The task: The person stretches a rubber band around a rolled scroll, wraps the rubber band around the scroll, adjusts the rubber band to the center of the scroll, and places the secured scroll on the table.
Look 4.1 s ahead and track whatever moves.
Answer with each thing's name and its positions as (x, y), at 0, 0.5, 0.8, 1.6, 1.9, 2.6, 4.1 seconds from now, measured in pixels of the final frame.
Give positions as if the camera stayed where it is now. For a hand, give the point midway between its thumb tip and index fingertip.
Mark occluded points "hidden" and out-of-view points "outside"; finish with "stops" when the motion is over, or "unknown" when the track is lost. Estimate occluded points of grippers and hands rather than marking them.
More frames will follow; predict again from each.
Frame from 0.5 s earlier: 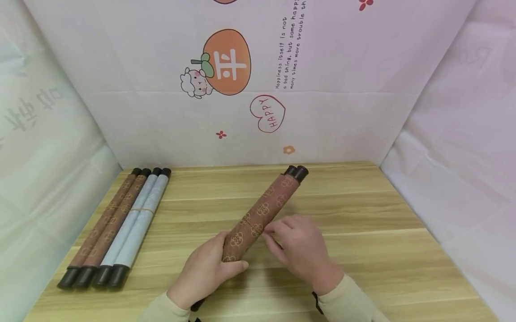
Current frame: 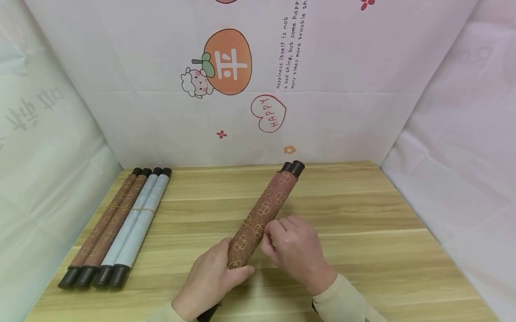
brown patterned scroll with rubber band: (255, 229) (253, 226) (241, 223) (182, 205) (173, 213) (164, 214) (164, 218)
left hand: (251, 258) (252, 256) (243, 246) (184, 221) (172, 224) (163, 225) (165, 227)
right hand: (276, 234) (275, 230) (277, 228) (282, 225) (282, 225) (285, 228) (282, 235)

